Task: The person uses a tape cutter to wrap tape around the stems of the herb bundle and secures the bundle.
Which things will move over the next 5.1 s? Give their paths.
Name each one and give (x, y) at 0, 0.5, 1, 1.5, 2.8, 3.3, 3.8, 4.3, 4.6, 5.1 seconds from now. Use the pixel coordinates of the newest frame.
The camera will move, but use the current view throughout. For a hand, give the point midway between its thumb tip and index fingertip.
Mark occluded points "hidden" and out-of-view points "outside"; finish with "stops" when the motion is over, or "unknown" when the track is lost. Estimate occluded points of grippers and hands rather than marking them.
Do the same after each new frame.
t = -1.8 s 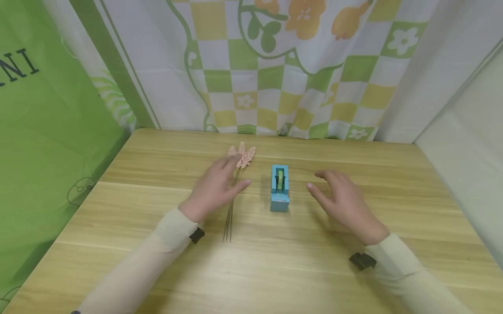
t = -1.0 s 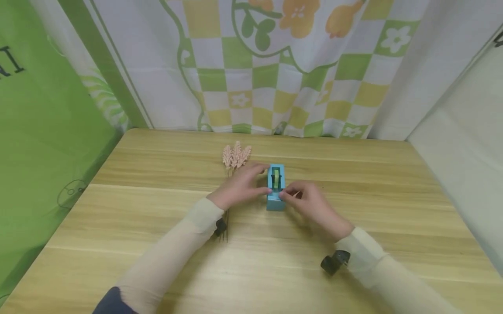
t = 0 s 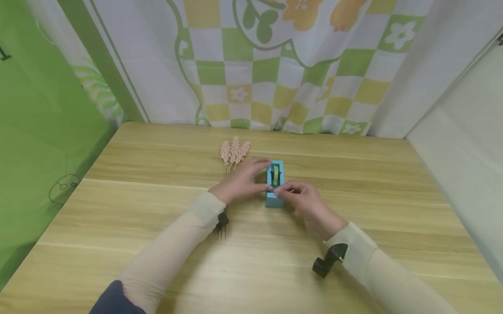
right hand: (279, 191) (278, 189) (278, 191) (280, 193) (279, 203) (280, 206) (280, 211) (281, 217) (281, 219) (281, 225)

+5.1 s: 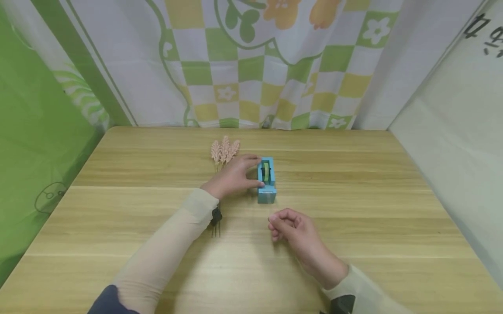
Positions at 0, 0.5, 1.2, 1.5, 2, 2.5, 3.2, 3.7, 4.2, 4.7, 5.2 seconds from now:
pink herb bundle with thin stems: (224, 155) (224, 155) (224, 155) (224, 155) (224, 155) (224, 155) (225, 157) (225, 157) (223, 142) (233, 143) (229, 163)
right hand: (272, 219) (273, 227) (272, 236) (272, 240) (273, 243) stops

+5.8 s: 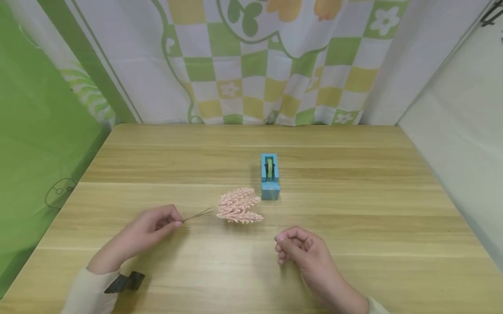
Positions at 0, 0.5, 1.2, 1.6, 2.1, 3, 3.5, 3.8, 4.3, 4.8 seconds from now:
pink herb bundle with thin stems: (233, 208) (254, 228) (288, 218) (312, 220) (328, 225) stops
left hand: (186, 224) (206, 237) (244, 228) (261, 227) (272, 228) (273, 231) (273, 232) (273, 228) stops
right hand: (278, 240) (278, 238) (276, 238) (276, 239) (275, 240) (275, 239) (274, 233) (274, 232) stops

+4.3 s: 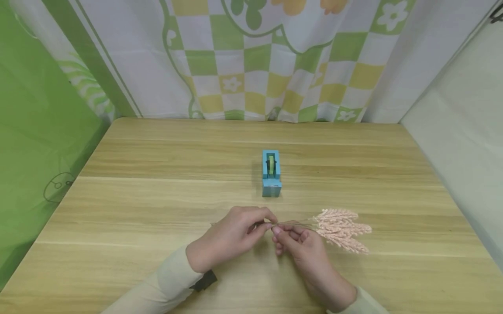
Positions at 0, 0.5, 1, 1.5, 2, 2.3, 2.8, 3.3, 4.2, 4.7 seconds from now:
pink herb bundle with thin stems: (332, 229) (332, 228) (332, 230) (333, 228) (341, 227) (341, 228) (341, 228) (341, 223) stops
right hand: (276, 228) (277, 226) (273, 233) (276, 247) (280, 219) (279, 217) (278, 221) stops

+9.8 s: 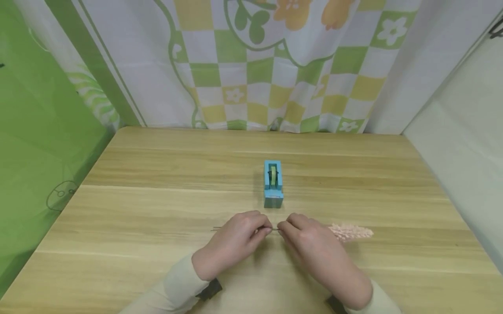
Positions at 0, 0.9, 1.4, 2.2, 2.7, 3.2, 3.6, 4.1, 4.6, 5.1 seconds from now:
pink herb bundle with thin stems: (347, 232) (345, 232) (346, 232) (342, 231) (348, 236) (342, 229) (342, 224) (338, 221) (341, 218) (344, 228)
left hand: (275, 230) (275, 228) (274, 228) (274, 227) (275, 226) (274, 225) (274, 222) stops
right hand: (284, 229) (283, 227) (283, 228) (284, 227) (283, 226) (283, 224) (284, 222) stops

